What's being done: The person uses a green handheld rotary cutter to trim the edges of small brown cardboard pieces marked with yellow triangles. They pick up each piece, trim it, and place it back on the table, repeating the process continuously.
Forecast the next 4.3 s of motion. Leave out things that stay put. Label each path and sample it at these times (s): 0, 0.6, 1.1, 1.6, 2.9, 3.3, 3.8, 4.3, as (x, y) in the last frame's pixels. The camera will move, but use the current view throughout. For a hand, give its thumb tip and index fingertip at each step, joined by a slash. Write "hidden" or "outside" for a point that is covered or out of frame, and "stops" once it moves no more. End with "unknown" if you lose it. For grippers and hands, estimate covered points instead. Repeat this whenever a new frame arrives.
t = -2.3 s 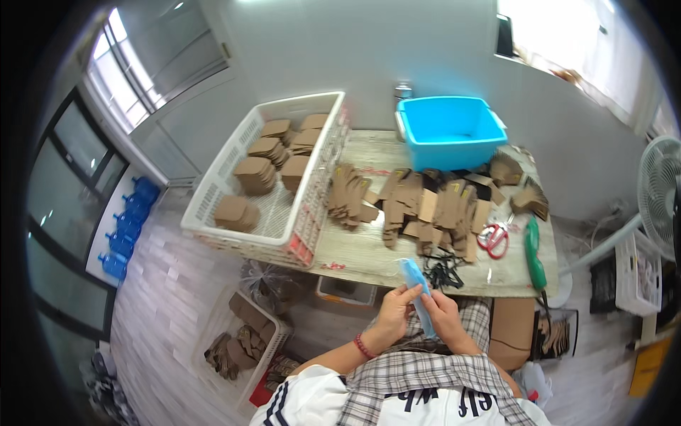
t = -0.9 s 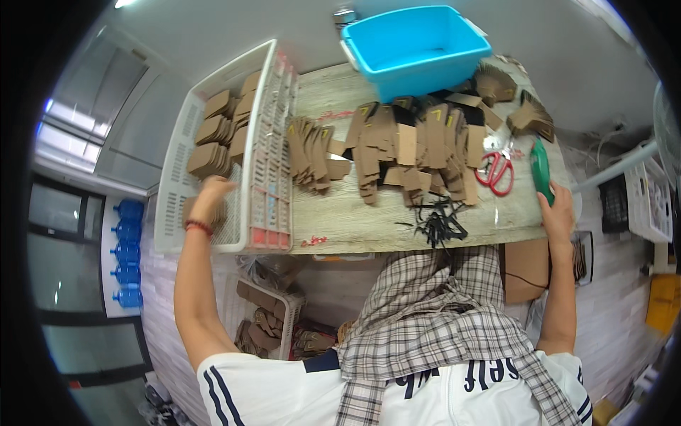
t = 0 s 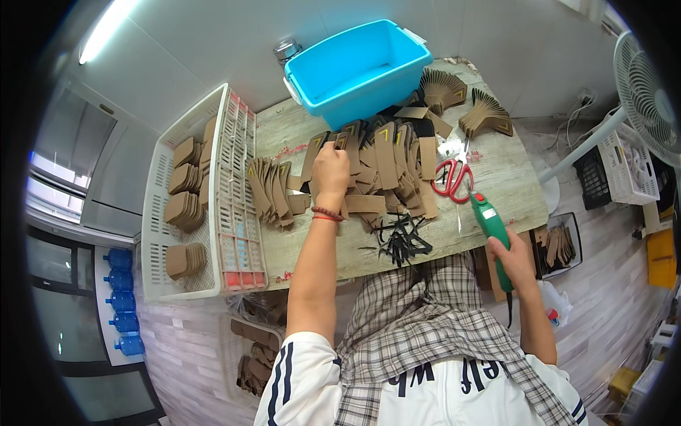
green handheld electric cutter: (493, 231) (468, 248) (455, 259) (465, 264) (465, 254) (465, 255) (462, 258) (463, 264)
brown cardboard piece with yellow triangle: hidden (349, 187) (337, 185) (415, 223) (439, 239) (422, 243) (407, 237) (399, 233)
left hand: (338, 150)/(334, 146) (353, 199)/(343, 180) (338, 189)/(333, 181) (400, 203)/(400, 202) (429, 222)/(430, 221) (417, 221)/(419, 214) (403, 218)/(405, 209) (396, 216)/(400, 211)
right hand: (490, 240)/(492, 238) (465, 262)/(471, 248) (454, 267)/(460, 251) (465, 269)/(467, 250) (472, 262)/(474, 243) (473, 265)/(474, 246) (472, 269)/(472, 248) (473, 273)/(474, 252)

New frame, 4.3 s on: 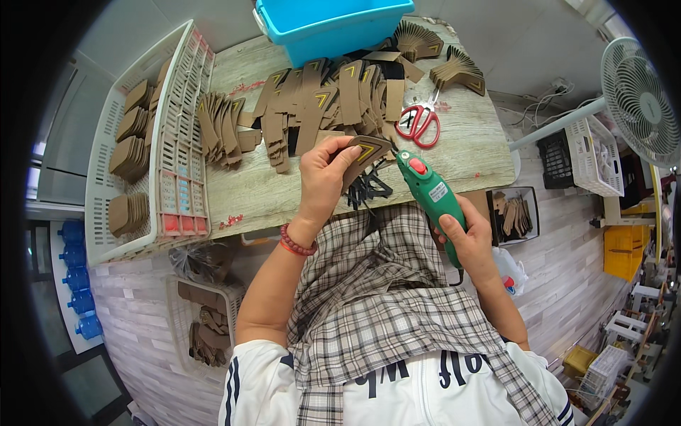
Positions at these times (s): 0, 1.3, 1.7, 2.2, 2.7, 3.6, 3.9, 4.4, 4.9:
green handheld electric cutter: (436, 197) (428, 197) (423, 194) (418, 175) (426, 178) (431, 176) (430, 178) (420, 184) (421, 182)
brown cardboard piece with yellow triangle: (361, 160) (221, 165) (222, 142) stops
brown cardboard piece with yellow triangle: (311, 121) (311, 121) (311, 121) (338, 125) (382, 140) (375, 168) (360, 159) (353, 146) (214, 152)
left hand: (356, 149)/(361, 145) (221, 145)/(224, 145) (304, 107)/(295, 97) (331, 105)/(331, 99) (368, 126)/(364, 124) (371, 146)/(372, 140) (360, 138)/(365, 133) (347, 138)/(350, 134) (285, 80)/(277, 78)
right hand: (441, 216)/(440, 196) (434, 212)/(431, 199) (429, 210)/(428, 200) (422, 195)/(424, 181) (431, 198)/(430, 182) (437, 198)/(437, 181) (437, 199)/(436, 182) (427, 205)/(427, 186) (426, 198)/(425, 188)

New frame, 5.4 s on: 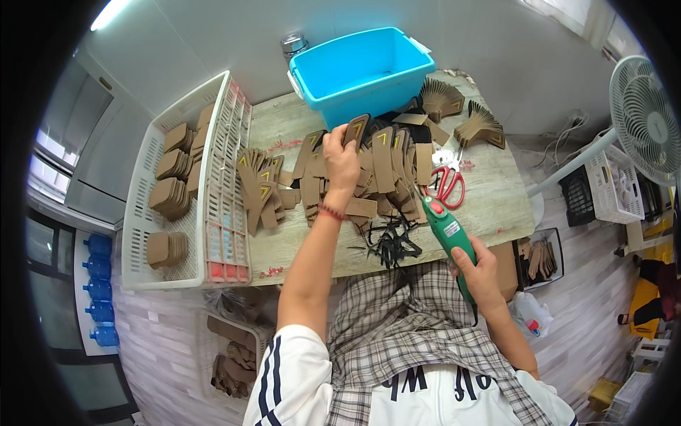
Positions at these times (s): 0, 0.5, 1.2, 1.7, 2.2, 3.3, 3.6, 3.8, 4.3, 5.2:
green handheld electric cutter: (449, 233) (453, 243) (460, 235) (461, 238) (460, 244) (440, 252) (457, 240) (446, 244) (445, 236) (453, 235)
brown cardboard piece with yellow triangle: (354, 136) (411, 204) (431, 224) (408, 229) (398, 219) (384, 238) (275, 191) (271, 220) stops
brown cardboard piece with yellow triangle: hidden hidden hidden hidden hidden hidden hidden (346, 145) (349, 143) (419, 204)
left hand: (352, 140)/(349, 128) (396, 190)/(395, 187) (421, 209)/(421, 205) (402, 206)/(407, 201) (396, 204)/(398, 197) (389, 232)/(388, 228) (284, 177)/(282, 171) (345, 149)/(335, 146) (346, 148)/(343, 139) (410, 197)/(411, 198)
right hand: (454, 250)/(454, 238) (456, 261)/(456, 247) (462, 256)/(464, 239) (466, 258)/(465, 243) (466, 261)/(465, 245) (447, 270)/(447, 251) (461, 257)/(459, 244) (451, 260)/(451, 248) (449, 252)/(449, 241) (457, 254)/(457, 241)

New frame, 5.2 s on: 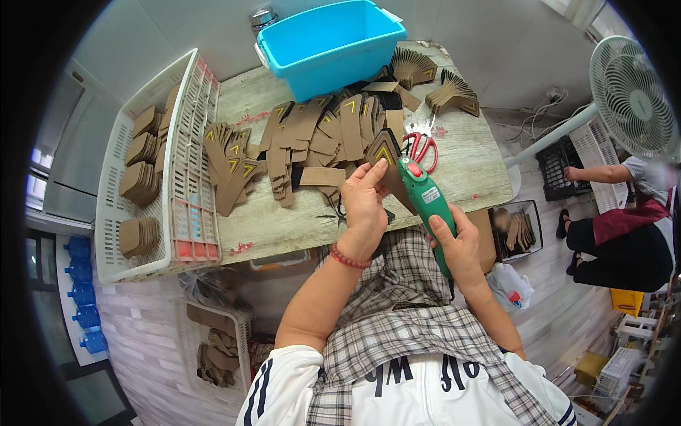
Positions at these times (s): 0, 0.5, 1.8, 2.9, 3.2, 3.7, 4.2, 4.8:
green handheld electric cutter: (428, 198) (435, 198) (436, 212) (425, 208) (420, 206) (421, 205) (420, 206) (428, 201)
brown cardboard piece with yellow triangle: (392, 170) (392, 191) (358, 173) (229, 190) stops
brown cardboard piece with yellow triangle: hidden hidden hidden hidden (319, 114) (316, 124) (371, 165) (395, 186)
left hand: (380, 160)/(382, 161) (382, 174)/(386, 171) (359, 168)/(359, 167) (325, 112)/(312, 111) (313, 120)/(307, 101) (312, 117)/(305, 112) (352, 151)/(351, 152) (380, 168)/(379, 169)
right hand: (432, 218)/(432, 205) (438, 217)/(438, 201) (443, 230)/(440, 212) (429, 224)/(429, 213) (425, 221)/(425, 212) (427, 220)/(426, 211) (425, 226)/(426, 213) (433, 221)/(433, 205)

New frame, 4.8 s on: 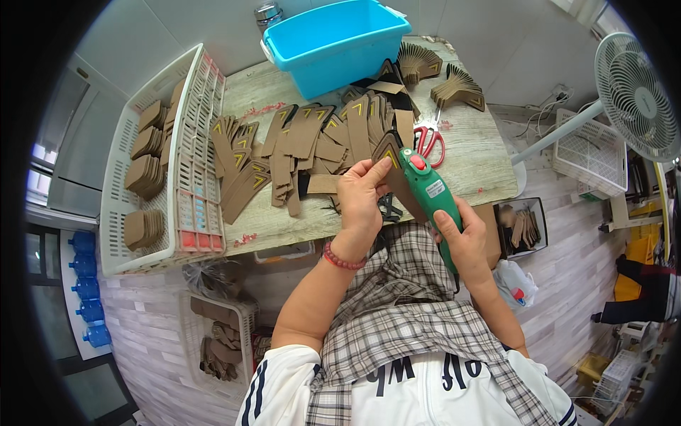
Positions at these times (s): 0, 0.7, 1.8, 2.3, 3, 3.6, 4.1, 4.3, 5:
green handheld electric cutter: (432, 193) (438, 196) (433, 211) (436, 201) (423, 190) (428, 191) (435, 188) (437, 190) (436, 195)
brown cardboard piece with yellow triangle: (399, 177) (373, 181) (355, 179) (242, 167) (228, 187) stops
brown cardboard piece with yellow triangle: hidden hidden hidden hidden (335, 121) (387, 156) (399, 184) (383, 184) (367, 178)
left hand: (384, 159)/(383, 161) (375, 158)/(379, 154) (368, 173)/(365, 170) (253, 156)/(252, 150) (325, 111)/(325, 103) (372, 143)/(373, 147) (385, 164)/(388, 167) (376, 159)/(380, 158) (367, 156)/(372, 157)
right hand: (437, 213)/(437, 198) (442, 217)/(441, 200) (441, 229)/(440, 209) (442, 218)/(439, 205) (427, 209)/(428, 198) (433, 212)/(433, 199) (438, 207)/(439, 193) (440, 209)/(440, 196) (441, 215)/(440, 200)

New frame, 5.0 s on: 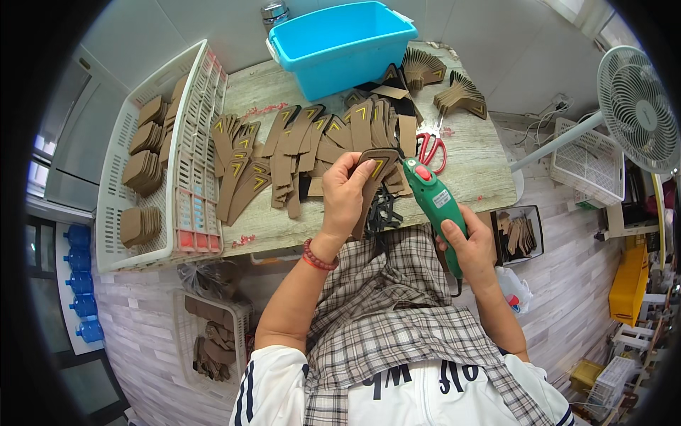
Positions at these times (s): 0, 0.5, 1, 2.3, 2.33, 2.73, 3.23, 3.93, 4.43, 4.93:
brown cardboard piece with yellow triangle: (371, 183) (362, 178) (363, 198) (248, 177) stops
brown cardboard piece with yellow triangle: (361, 128) (361, 128) (361, 128) (384, 166) (386, 167) (391, 170) (402, 195) (370, 179) (362, 176) (361, 184)
left hand: (371, 162)/(376, 163) (365, 170)/(365, 168) (377, 187)/(375, 187) (369, 145)/(370, 144) (370, 146)/(372, 146) (379, 155)/(378, 155) (389, 169)/(391, 169) (375, 166)/(375, 159) (366, 168)/(357, 159) (367, 176)/(363, 168)

